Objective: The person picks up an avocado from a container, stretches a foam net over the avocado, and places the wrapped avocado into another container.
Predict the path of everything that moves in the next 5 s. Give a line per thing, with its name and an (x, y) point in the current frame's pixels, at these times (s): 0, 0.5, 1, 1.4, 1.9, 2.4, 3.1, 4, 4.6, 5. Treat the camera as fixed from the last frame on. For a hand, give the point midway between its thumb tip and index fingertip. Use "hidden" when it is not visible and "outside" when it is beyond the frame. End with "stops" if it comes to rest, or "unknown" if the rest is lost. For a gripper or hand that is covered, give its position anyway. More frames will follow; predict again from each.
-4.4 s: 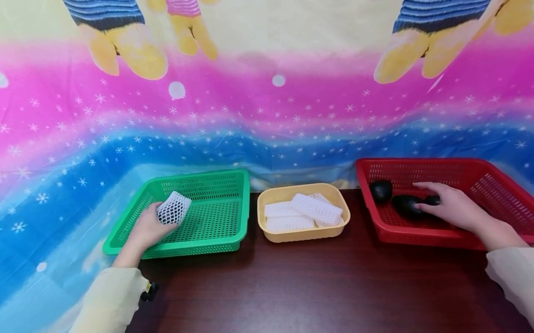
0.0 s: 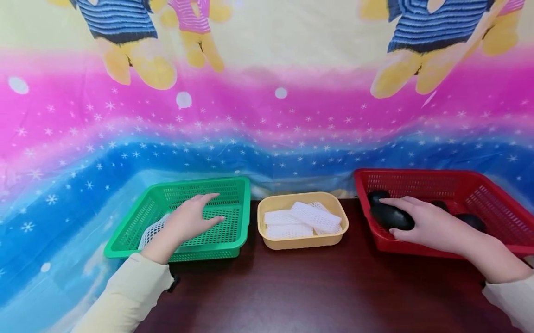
dark avocado: (393, 217) (370, 237) (347, 262) (334, 279) (325, 292) (322, 293) stops
left hand: (223, 206) (247, 205) (268, 205) (287, 208) (304, 208) (308, 213) (311, 216) (307, 213) (307, 212) (302, 216)
right hand: (388, 218) (364, 237) (342, 263) (329, 281) (322, 294) (319, 295) (318, 296) (318, 297) (321, 278) (327, 259)

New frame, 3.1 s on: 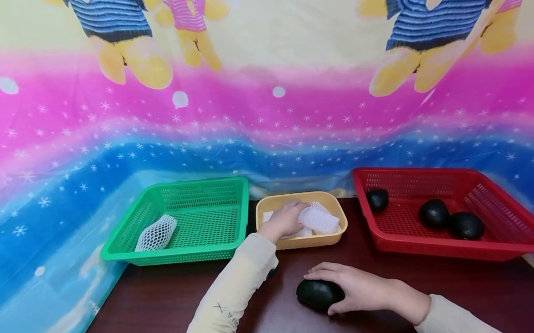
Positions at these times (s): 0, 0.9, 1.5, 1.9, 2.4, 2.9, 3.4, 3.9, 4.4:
white foam net sleeve: (317, 219) (318, 217) (319, 218) (316, 221) (304, 227) (301, 234) (298, 241) (301, 247) (300, 251)
left hand: (310, 216) (305, 213) (305, 212) (301, 216) (294, 225) (291, 235) (282, 242) (281, 250) (295, 257)
right hand: (317, 297) (317, 298) (320, 279) (326, 260) (327, 245) (320, 251) (321, 253) (326, 257) (311, 265)

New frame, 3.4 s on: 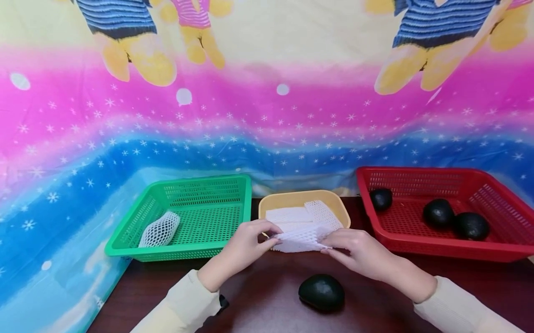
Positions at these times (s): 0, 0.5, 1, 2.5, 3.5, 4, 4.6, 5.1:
white foam net sleeve: (300, 240) (303, 245) (302, 249) (291, 254) (286, 253) (285, 251) (280, 258) (275, 260)
left hand: (285, 240) (284, 248) (297, 255) (275, 238) (283, 249) (270, 246) (282, 256) (286, 257)
right hand: (324, 252) (328, 256) (314, 263) (319, 271) (301, 265) (310, 266) (297, 267) (292, 272)

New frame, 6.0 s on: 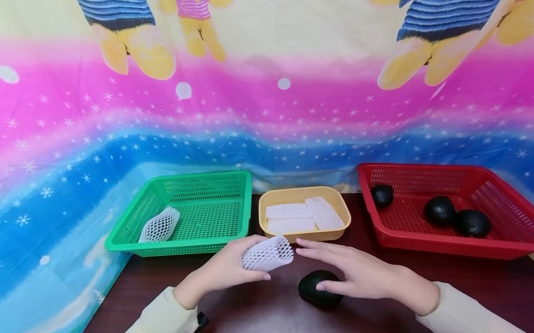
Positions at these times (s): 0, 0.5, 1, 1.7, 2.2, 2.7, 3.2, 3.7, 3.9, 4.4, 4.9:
dark avocado: (320, 289) (320, 289) (320, 289) (323, 291) (323, 290) (322, 275) (320, 265) (314, 262) (311, 262) (307, 262) (306, 263)
white foam net sleeve: (268, 254) (266, 259) (266, 262) (265, 262) (264, 259) (264, 259) (268, 264) (272, 267) (274, 267) (279, 264) (281, 264)
left hand: (275, 260) (273, 265) (273, 266) (270, 267) (268, 265) (268, 264) (271, 270) (277, 274) (279, 274) (285, 265) (287, 264)
right hand: (310, 271) (322, 284) (320, 288) (321, 292) (321, 291) (324, 278) (322, 268) (315, 264) (312, 265) stops

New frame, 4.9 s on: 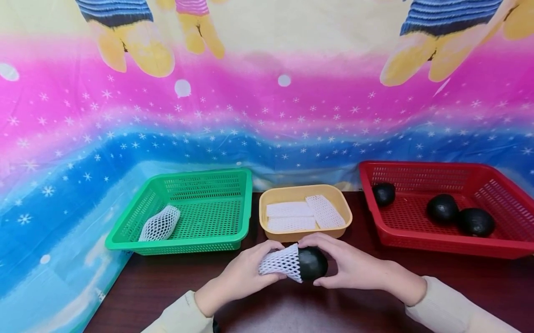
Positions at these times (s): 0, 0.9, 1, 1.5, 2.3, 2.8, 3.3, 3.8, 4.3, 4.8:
dark avocado: (306, 263) (302, 265) (301, 266) (299, 266) (298, 256) (297, 256) (294, 258) stops
white foam net sleeve: (281, 263) (284, 264) (286, 265) (293, 265) (289, 256) (290, 256) stops
left hand: (288, 264) (294, 264) (295, 265) (302, 267) (291, 257) stops
right hand: (309, 266) (314, 271) (313, 271) (313, 272) (318, 261) (317, 258) (316, 261) (322, 258) (322, 257) (319, 261)

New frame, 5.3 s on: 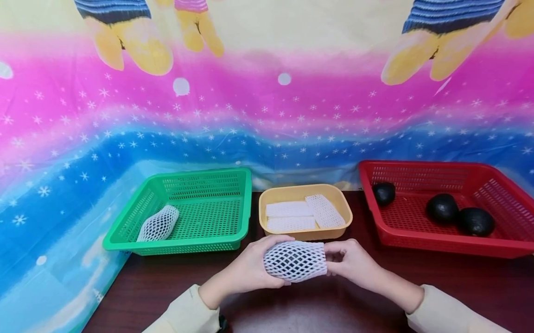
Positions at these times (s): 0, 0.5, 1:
right hand: (320, 263) (338, 241) (382, 214)

